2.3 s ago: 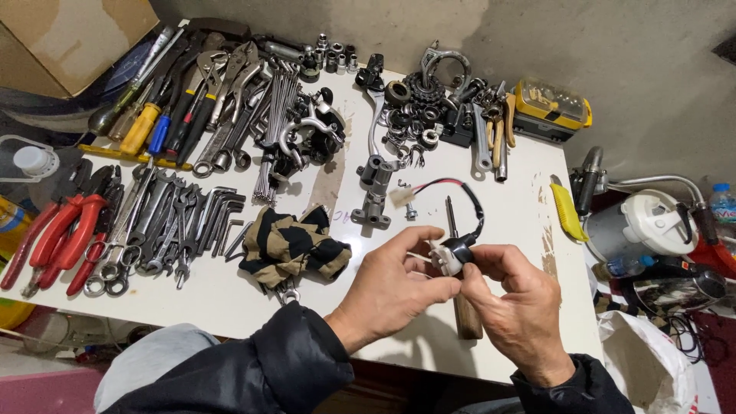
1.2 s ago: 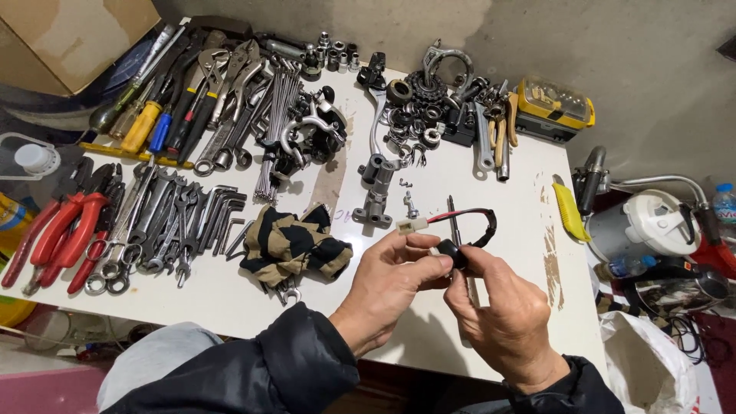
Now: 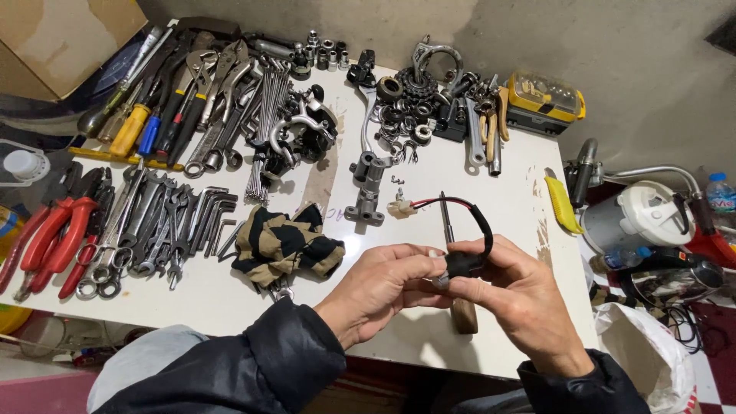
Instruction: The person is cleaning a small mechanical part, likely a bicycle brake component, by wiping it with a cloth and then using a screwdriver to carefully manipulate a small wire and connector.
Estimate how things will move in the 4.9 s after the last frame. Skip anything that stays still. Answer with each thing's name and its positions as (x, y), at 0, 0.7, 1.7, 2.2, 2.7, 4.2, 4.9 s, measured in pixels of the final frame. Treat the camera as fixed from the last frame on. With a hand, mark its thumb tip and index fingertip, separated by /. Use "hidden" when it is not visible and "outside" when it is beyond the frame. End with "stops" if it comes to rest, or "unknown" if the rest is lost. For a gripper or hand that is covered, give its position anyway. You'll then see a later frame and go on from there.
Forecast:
ignition switch with cable and black cap: (451, 268) (433, 270) (437, 290) (428, 254) (438, 256) (454, 260) (469, 256)
black and tan striped cloth: (286, 245) (286, 245) (286, 245) (286, 245) (286, 245) (315, 241) (329, 249)
left hand: (444, 265)/(444, 266) (426, 262)/(434, 264) (439, 283)/(443, 288) (425, 246)/(434, 238) (429, 248)/(442, 245) (284, 233)/(293, 232) (332, 271)/(311, 214)
right hand: (451, 282)/(449, 252) (451, 265)/(451, 255) (480, 231)/(488, 196) (424, 276)/(428, 241) (430, 275)/(436, 240) (454, 282)/(457, 245) (464, 277)/(471, 242)

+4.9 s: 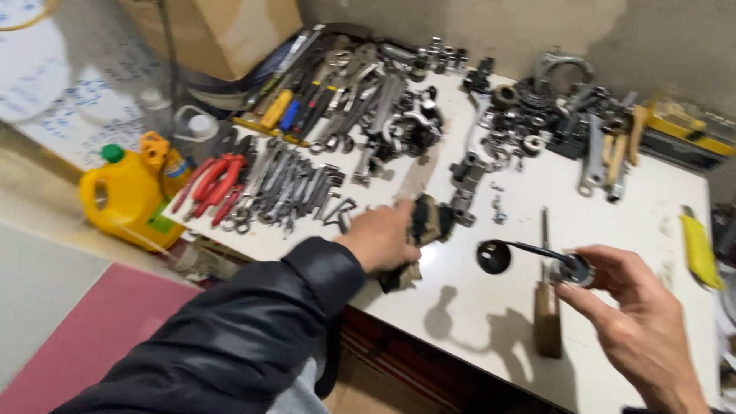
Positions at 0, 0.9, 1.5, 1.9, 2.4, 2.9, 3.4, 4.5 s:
ignition switch with cable and black cap: (569, 268) (483, 287) (487, 290) (488, 296) (487, 296) (489, 297) (471, 284) (471, 284)
black and tan striped cloth: (419, 236) (393, 234) stops
small blue-handled screwdriver: (290, 114) (290, 114) (290, 114) (290, 114) (290, 114) (290, 109) (298, 92) (566, 256)
left hand: (419, 255)/(409, 201) (328, 159)/(324, 163) (288, 117)/(283, 117) (292, 121)/(283, 118) (289, 122)/(284, 122) (282, 122)/(282, 120) (292, 111)/(289, 107) (498, 253)/(490, 243)
right hand: (559, 288)/(573, 254) (479, 304)/(485, 273) (484, 304)/(491, 273) (484, 305)/(492, 277) (485, 306)/(491, 275) (491, 314)/(497, 273) (499, 273)/(500, 257) (578, 245)/(565, 235)

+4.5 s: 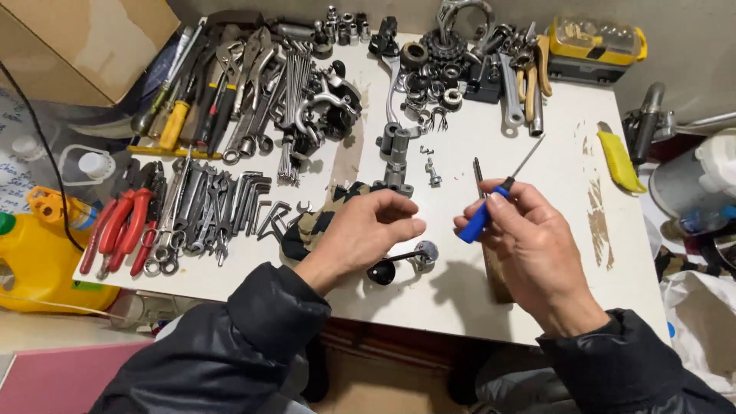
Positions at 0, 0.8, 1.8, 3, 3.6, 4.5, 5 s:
ignition switch with cable and black cap: (421, 255) (423, 256) (431, 231) (433, 229) (434, 229) (435, 233) (436, 235)
small blue-handled screwdriver: (488, 209) (458, 251) (474, 227) stops
left hand: (423, 225)/(417, 215) (412, 252)/(417, 243) (425, 219)/(430, 219) (432, 213)/(437, 216) (426, 214)/(428, 218) (433, 215)/(435, 224) (434, 212)/(433, 227)
right hand: (495, 197)/(483, 189) (431, 261)/(436, 253) (443, 234)/(446, 222) stops

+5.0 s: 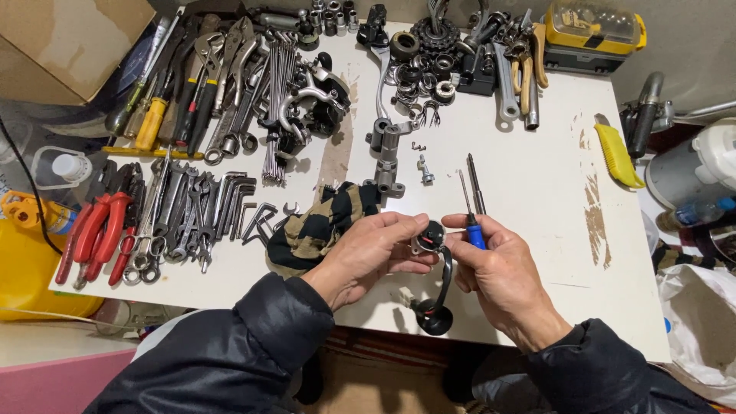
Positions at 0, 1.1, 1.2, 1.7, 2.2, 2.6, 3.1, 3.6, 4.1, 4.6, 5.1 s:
ignition switch with cable and black cap: (430, 238) (412, 201) (413, 201) (424, 207) (421, 214) (425, 210) (425, 212) (423, 208) (425, 209) (420, 211) (422, 214)
small blue-handled screwdriver: (474, 235) (471, 246) (466, 247) (478, 256) (469, 261) (457, 248) (455, 249) (457, 251) (442, 260) (436, 272) (435, 268)
left hand: (427, 217)/(426, 231) (412, 221)/(409, 182) (413, 222)/(413, 181) (426, 213)/(435, 190) (449, 222)/(437, 200) (448, 214)/(438, 199) (446, 211)/(438, 199) (436, 209)/(435, 191) (433, 210)/(441, 195) (428, 209)/(429, 198) (431, 208)/(432, 203)
right hand: (442, 243)/(444, 223) (461, 246)/(451, 216) (458, 250)/(447, 223) (452, 253)/(457, 220) (447, 257)/(447, 224) (444, 248)/(441, 227) (442, 246)/(437, 227) (445, 253)/(447, 224) (439, 256)/(436, 218) (433, 249)/(428, 229) (432, 251)/(429, 230)

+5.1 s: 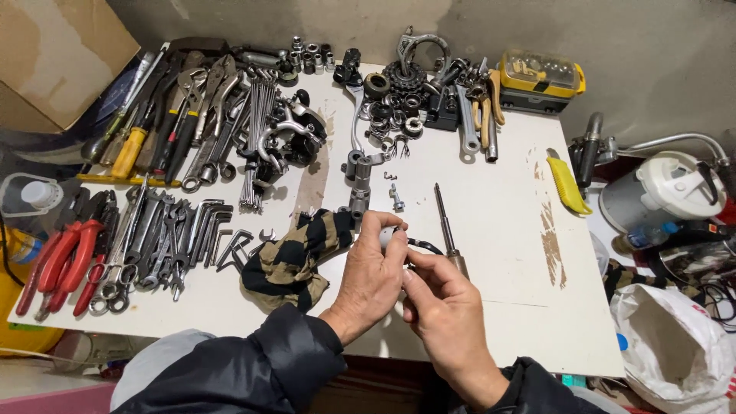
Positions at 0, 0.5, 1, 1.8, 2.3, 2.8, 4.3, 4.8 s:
ignition switch with cable and black cap: (392, 239) (396, 240) (413, 256) (419, 286) (413, 283) (404, 248) (400, 246) (394, 250)
small blue-handled screwdriver: (405, 290) (427, 295) (453, 303) (486, 306) (481, 305) (435, 278) (430, 288) (431, 291)
left hand: (400, 233)/(401, 229) (400, 233)/(402, 228) (407, 242)/(411, 236) (415, 259)/(418, 262) (414, 253)/(416, 265) (405, 244)/(415, 238) (405, 250)/(411, 237) (398, 242)/(395, 242)
right hand: (402, 274)/(399, 254) (415, 270)/(406, 255) (431, 272)/(426, 268) (454, 281)/(450, 284) (455, 284)/(430, 272) (434, 272)/(420, 259) (413, 289)/(415, 262) (412, 294)/(410, 263)

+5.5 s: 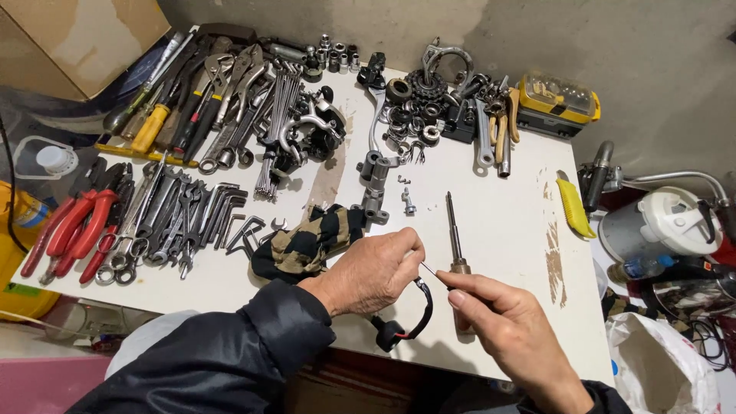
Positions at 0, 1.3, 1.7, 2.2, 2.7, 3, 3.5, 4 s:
ignition switch with cable and black cap: (421, 285) (412, 309) (421, 272) (421, 284) (419, 296) (422, 292) (415, 294) (414, 258)
left hand: (418, 257)/(415, 261) (417, 247)/(416, 248) (414, 245)/(411, 255) (421, 253)/(416, 265) (424, 270)/(418, 271) (423, 263)/(414, 261) (424, 263)/(411, 263) (411, 237)/(423, 247)
right hand: (455, 296)/(436, 274) (432, 296)/(428, 271) (439, 293)/(426, 269) (457, 294)/(436, 277) (461, 298)/(438, 286) (453, 296)/(432, 279) (449, 297)/(432, 282) (450, 288)/(432, 272)

